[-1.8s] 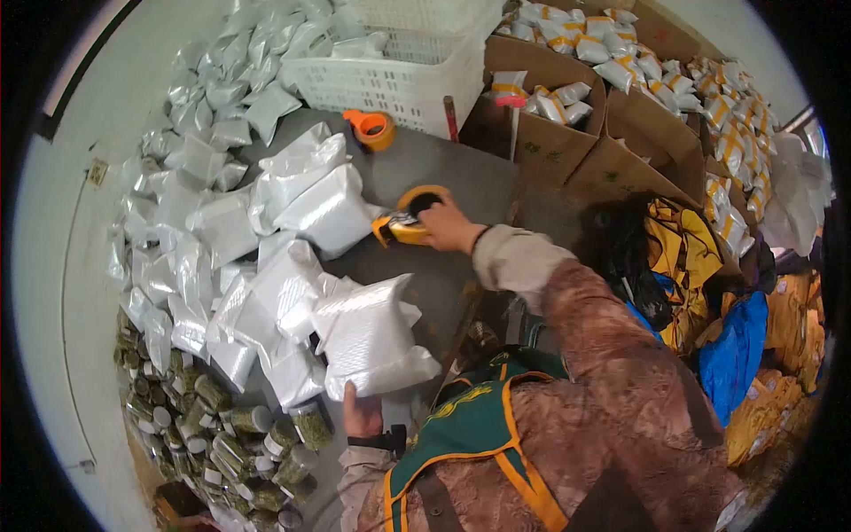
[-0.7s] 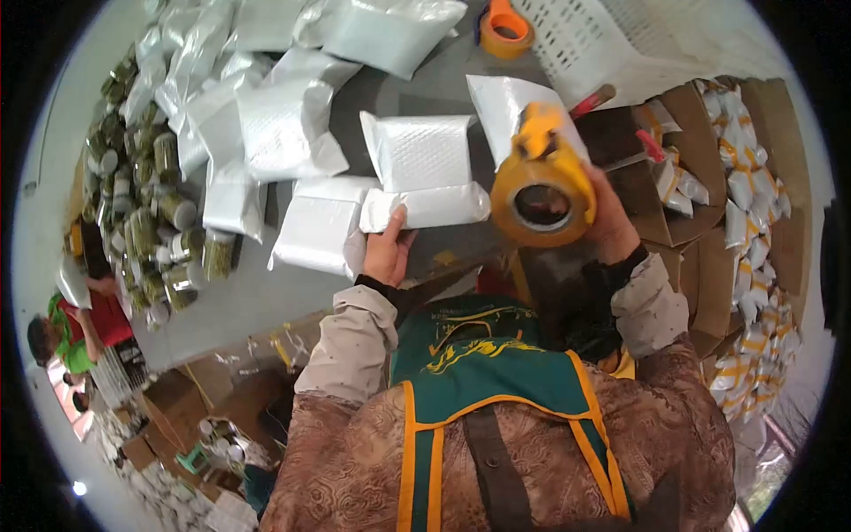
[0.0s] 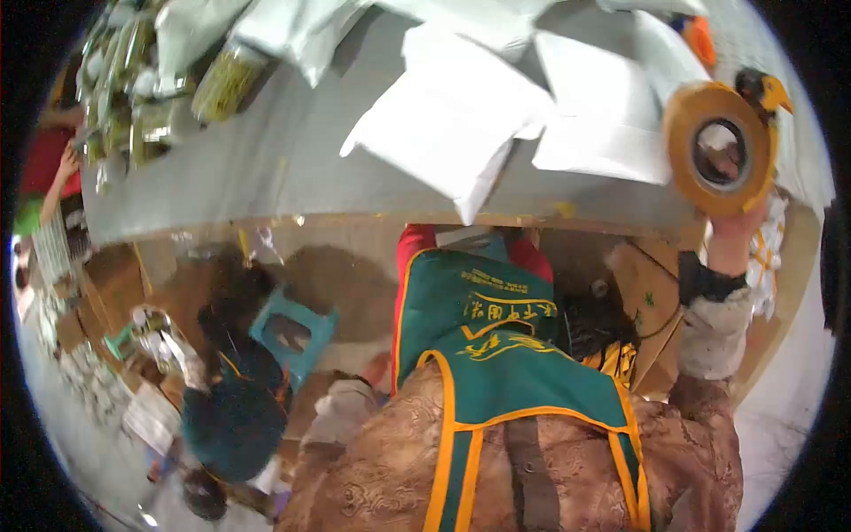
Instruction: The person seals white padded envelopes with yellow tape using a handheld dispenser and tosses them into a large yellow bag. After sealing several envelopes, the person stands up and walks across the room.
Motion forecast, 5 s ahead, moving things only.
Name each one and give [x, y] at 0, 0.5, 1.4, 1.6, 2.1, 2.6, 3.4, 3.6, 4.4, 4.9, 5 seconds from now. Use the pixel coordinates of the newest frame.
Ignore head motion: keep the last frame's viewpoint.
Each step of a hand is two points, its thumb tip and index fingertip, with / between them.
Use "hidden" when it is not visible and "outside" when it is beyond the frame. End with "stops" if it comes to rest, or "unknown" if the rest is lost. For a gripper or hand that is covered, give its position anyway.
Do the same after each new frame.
yellow tape dispenser: [722, 144] [711, 136] [716, 206] [691, 259] [667, 305] [669, 297] [648, 307] [641, 309] [611, 321] [628, 255] [623, 254]
white padded envelope: [601, 113] [601, 113] [601, 113] [601, 113] [601, 113] [601, 113] [601, 113] [601, 113] [601, 113] [558, 138] [567, 150]
white padded envelope: [445, 120] [445, 120] [445, 120] [445, 120] [445, 120] [445, 120] [445, 120] [396, 122] [340, 96] stops
white padded envelope: [668, 56] [668, 56] [668, 56] [668, 56] [668, 56] [658, 109] [682, 133] stops
left hand: [388, 350]/[385, 346] [445, 326]/[420, 336] [401, 282]/[402, 282] [484, 296]/[487, 280] [424, 453]/[427, 437] [654, 252]/[703, 251] [606, 232]/[648, 211] [486, 140]/[518, 100] [547, 293]/[555, 301] [485, 122]/[463, 104] [515, 147]/[495, 122]
right hand: [763, 160]/[751, 146] [744, 147]/[724, 122] [765, 218]/[742, 200] [736, 269]/[719, 247] [702, 306]/[686, 290] [700, 300]/[686, 282] [667, 320]/[656, 303] [660, 324]/[648, 307] [648, 342]/[625, 313] [641, 265]/[649, 255] [630, 260]/[643, 251]

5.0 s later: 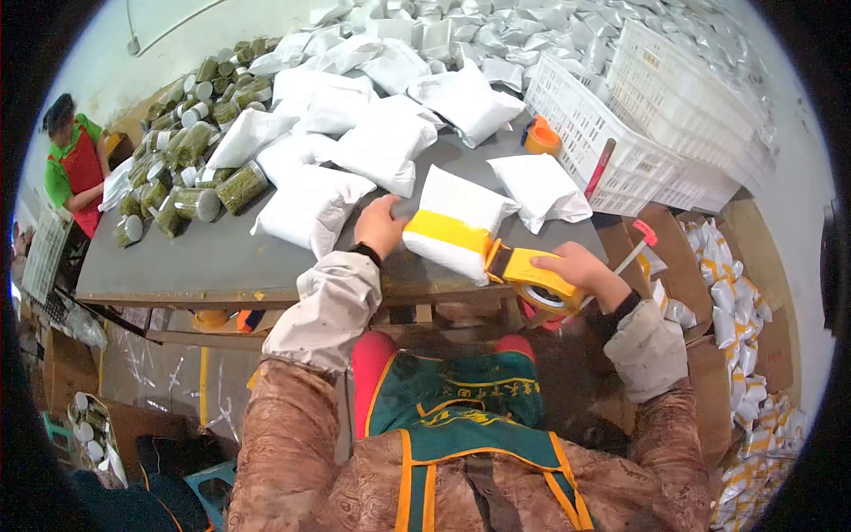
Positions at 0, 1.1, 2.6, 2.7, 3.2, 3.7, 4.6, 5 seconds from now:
yellow tape dispenser: [535, 275] [518, 293] [482, 218] [479, 216] [496, 261] [528, 261] [523, 319] [537, 250]
white padded envelope: [310, 207] [310, 207] [325, 215] [337, 230] [392, 225] [410, 241] [387, 389] [475, 418]
left hand: [410, 210]/[399, 207] [407, 221]/[421, 220] [291, 262]/[292, 224] [291, 271]/[300, 232] [440, 216]/[452, 224] [364, 213]/[357, 221] [366, 327]/[403, 330] [476, 359]/[500, 341]
right hand: [535, 264]/[555, 271] [523, 292]/[540, 299] [481, 251]/[494, 227] [477, 247]/[494, 230] [524, 274]/[511, 256] [532, 251]/[538, 261] [554, 361]/[557, 321] [549, 298]/[574, 266]

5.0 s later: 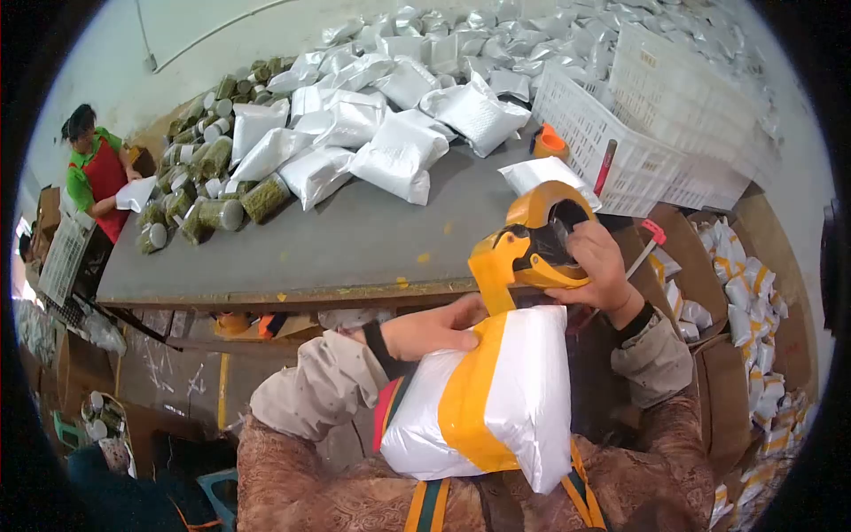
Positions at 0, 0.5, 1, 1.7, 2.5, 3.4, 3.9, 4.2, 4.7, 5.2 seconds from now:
yellow tape dispenser: [539, 242] [469, 232] [512, 221] [512, 221] [496, 216] [525, 251] [509, 235] [520, 269] [520, 264] [462, 237]
white padded envelope: [481, 396] [506, 420] [480, 375] [795, 248] hidden hidden hidden hidden hidden hidden
white padded envelope: [548, 178] [548, 178] [548, 178] [555, 188] [361, 229] [413, 227] [410, 239] [421, 239] [435, 230] [433, 276]
left hand: [482, 340]/[507, 328] [523, 364]/[548, 350] [451, 313]/[488, 351] [452, 310]/[465, 318] [370, 273]/[355, 237] [430, 239]/[433, 229] [354, 182]/[367, 190] [355, 230]/[347, 232] [397, 232]/[410, 249] [416, 251]/[396, 223]
right hand: [552, 287]/[572, 254] [485, 243]/[499, 234] [539, 373]/[518, 328] [580, 208]/[581, 225] [468, 247]/[461, 225] [547, 265]/[544, 258] [530, 242]/[521, 240] [526, 255]/[534, 268] [532, 245]/[525, 260] [461, 215]/[468, 236]

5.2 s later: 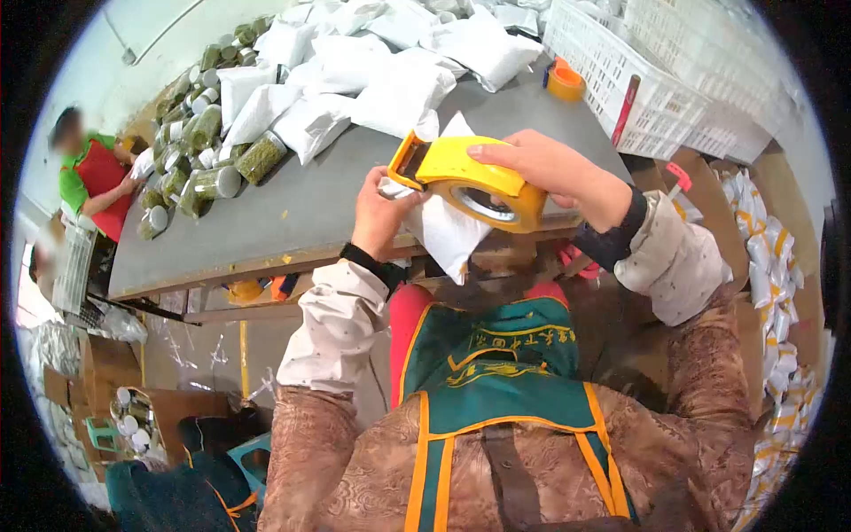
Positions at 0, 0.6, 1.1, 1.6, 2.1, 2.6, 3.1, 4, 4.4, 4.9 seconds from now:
yellow tape dispenser: [476, 180] [531, 271] [521, 268] [522, 285] [512, 308] [552, 152] [551, 155] [551, 155] [551, 155] [543, 150]
white padded envelope: [445, 223] [460, 203] [460, 202] [460, 213] [455, 210] [446, 198] [460, 237] hidden hidden hidden
white padded envelope: [402, 94] [402, 94] [402, 94] [402, 94] [402, 94] [402, 94] [402, 94] [402, 100] [403, 163] [446, 180]
left hand: [424, 197]/[400, 168] [416, 196]/[407, 202] [416, 194]/[415, 198] [416, 203]/[416, 204] [397, 204]/[419, 208] [389, 229]/[407, 217] [417, 297]/[410, 273] [363, 275]/[368, 276] [360, 254]/[343, 223] [434, 211]/[428, 185]
right hand: [473, 154]/[483, 178] [534, 273]/[554, 273] [521, 271]/[547, 270] [525, 276]/[540, 286] [517, 311]/[539, 308] [555, 169]/[574, 164] [502, 274]/[483, 267] [420, 132]/[432, 127] [445, 192]/[453, 197] [540, 166]/[556, 159]

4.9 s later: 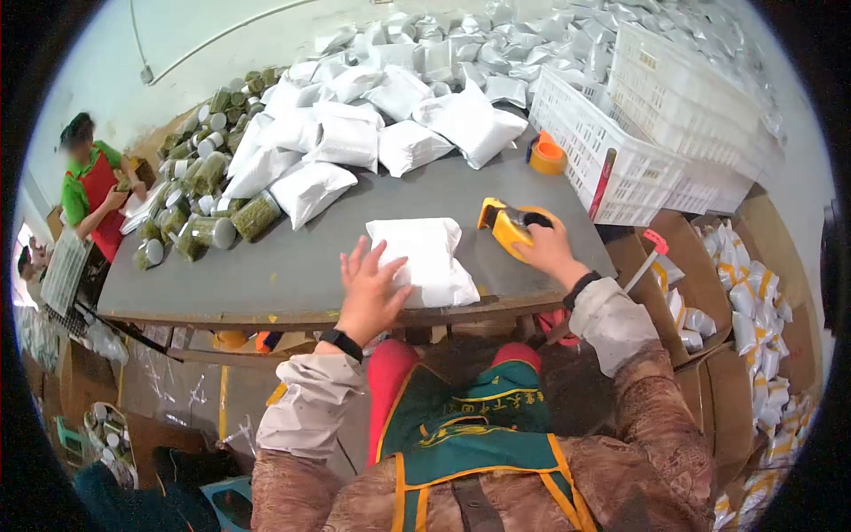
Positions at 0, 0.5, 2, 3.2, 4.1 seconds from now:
yellow tape dispenser: [519, 229] [491, 334] [515, 262] [532, 299] [483, 290]
white padded envelope: [422, 262] [410, 265] [421, 261] [423, 262] [370, 238]
left hand: [409, 290]/[404, 265] [420, 317]/[444, 315] [413, 306]/[393, 282] [376, 266]/[377, 265] [375, 263]/[355, 228]
right hand: [514, 245]/[530, 238] [519, 334]/[516, 326] [516, 254]/[540, 261] [543, 278]/[540, 296] [478, 269]/[504, 284]

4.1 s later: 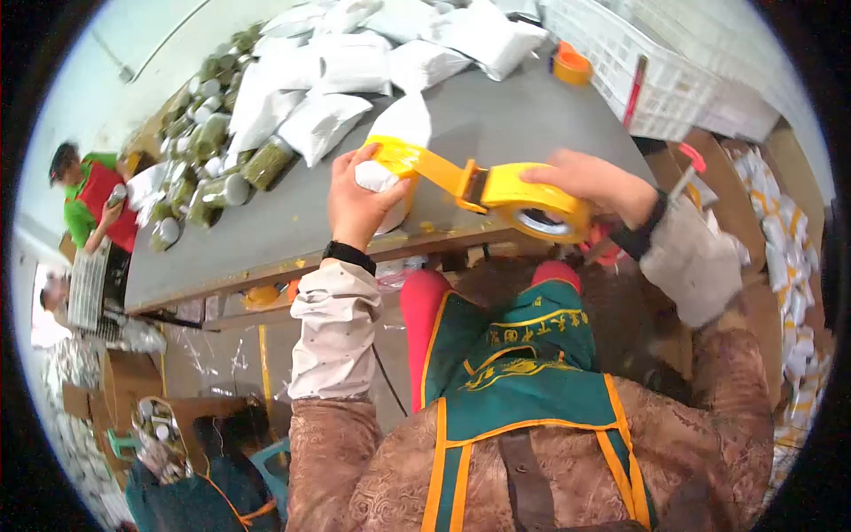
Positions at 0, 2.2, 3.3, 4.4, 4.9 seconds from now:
yellow tape dispenser: [529, 199] [526, 98] hidden [516, 116] [490, 230]
white padded envelope: [488, 37] [488, 37] [414, 49] [410, 166] [388, 166]
left hand: [404, 182]/[376, 148] [50, 266]/[56, 255] [328, 251]/[310, 229] [361, 168]/[377, 169] [412, 196]/[422, 197]

